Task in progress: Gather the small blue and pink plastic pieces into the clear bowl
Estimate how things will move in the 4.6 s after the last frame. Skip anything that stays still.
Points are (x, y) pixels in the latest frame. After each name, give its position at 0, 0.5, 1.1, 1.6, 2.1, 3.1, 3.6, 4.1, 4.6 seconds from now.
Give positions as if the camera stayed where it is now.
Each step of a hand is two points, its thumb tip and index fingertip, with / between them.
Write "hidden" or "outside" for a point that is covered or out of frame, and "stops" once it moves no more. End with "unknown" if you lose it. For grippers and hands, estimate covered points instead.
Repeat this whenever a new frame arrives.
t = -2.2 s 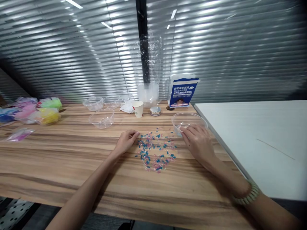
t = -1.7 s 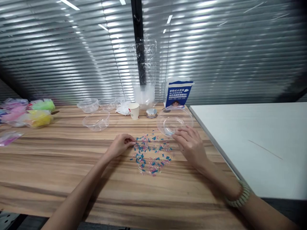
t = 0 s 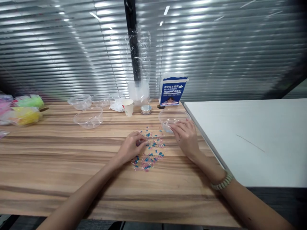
clear plastic bowl: (174, 121) (173, 122) (174, 121) (174, 121) (169, 117) (155, 128) (159, 128) (169, 123) (169, 121)
left hand: (147, 142)/(147, 142) (149, 143)/(148, 143) (148, 142)/(148, 145) (147, 139)/(147, 141) (146, 132)/(145, 133) (145, 130)/(145, 130) (141, 125)/(140, 127) (131, 127)/(130, 131) (135, 136)/(136, 136)
right hand: (174, 128)/(169, 127) (172, 129)/(167, 128) (173, 128)/(167, 127) (173, 127)/(168, 126) (170, 132)/(163, 130) (160, 147)/(154, 145) (164, 141)/(157, 140) (169, 133)/(164, 132) (170, 133)/(165, 132)

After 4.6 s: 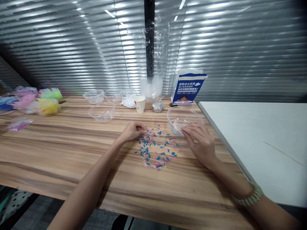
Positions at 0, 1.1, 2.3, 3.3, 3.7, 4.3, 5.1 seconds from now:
clear plastic bowl: (185, 120) (185, 121) (184, 122) (183, 121) (177, 123) (171, 125) (186, 120)
left hand: (146, 133)/(146, 133) (145, 134)/(147, 135) (145, 118)/(144, 116) (145, 118)/(143, 117) (147, 119)/(144, 117) (158, 128)/(160, 127) (155, 131)/(159, 124)
right hand: (184, 133)/(180, 131) (184, 133)/(179, 131) (183, 133)/(179, 132) (182, 135)/(176, 134) (180, 139)/(173, 138) (175, 146)/(166, 145) (186, 132)/(179, 132)

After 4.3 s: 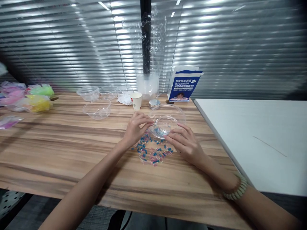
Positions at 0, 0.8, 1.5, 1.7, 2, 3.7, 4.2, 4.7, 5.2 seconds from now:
clear plastic bowl: (166, 121) (182, 116) (186, 115) (188, 115) (190, 114) hidden (16, 132) stops
clear plastic bowl: (97, 109) (97, 109) (97, 109) (97, 109) (97, 109) (97, 109) (97, 109) (109, 114) (166, 115)
left hand: (154, 124)/(156, 124) (152, 128)/(156, 121) (153, 141)/(151, 129) (152, 140)/(150, 129) (153, 136)/(151, 126) unknown
right hand: (171, 142)/(162, 141) (181, 128)/(175, 128) (182, 126)/(178, 124) (182, 125)/(179, 123) (185, 124)/(179, 123) (176, 129)/(170, 125) (178, 128)/(171, 125) (180, 127)/(173, 122) (174, 132)/(171, 128)

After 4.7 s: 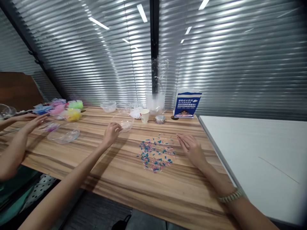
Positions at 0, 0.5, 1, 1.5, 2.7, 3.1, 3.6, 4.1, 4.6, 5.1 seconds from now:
clear plastic bowl: (123, 125) (166, 129) (173, 124) (171, 126) (166, 130) (164, 132) (163, 134) stops
left hand: (122, 128)/(122, 130) (151, 140)/(154, 134) (142, 140)/(143, 141) (143, 142)/(144, 143) (144, 138)/(144, 140) (145, 137)/(142, 136) (144, 136)/(140, 133) stops
right hand: (180, 140)/(175, 135) (175, 144)/(172, 140) (178, 141)/(177, 137) (177, 142)/(175, 138) (173, 146)/(171, 142) (171, 147)/(170, 144) (171, 147)/(170, 145) stops

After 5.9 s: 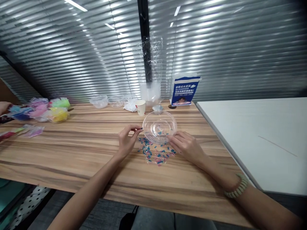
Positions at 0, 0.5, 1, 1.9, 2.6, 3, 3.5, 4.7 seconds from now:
left hand: (141, 130)/(140, 129) (144, 133)/(144, 134) (146, 135)/(148, 136) (146, 135)/(150, 135) (146, 136)/(150, 135) (145, 135)/(149, 135) (146, 135)/(150, 134) (147, 137)/(151, 136)

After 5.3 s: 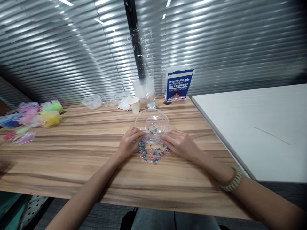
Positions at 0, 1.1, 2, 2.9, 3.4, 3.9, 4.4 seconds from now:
left hand: (143, 137)/(147, 135) (144, 138)/(148, 137) (145, 139)/(148, 138) (140, 134)/(145, 134) stops

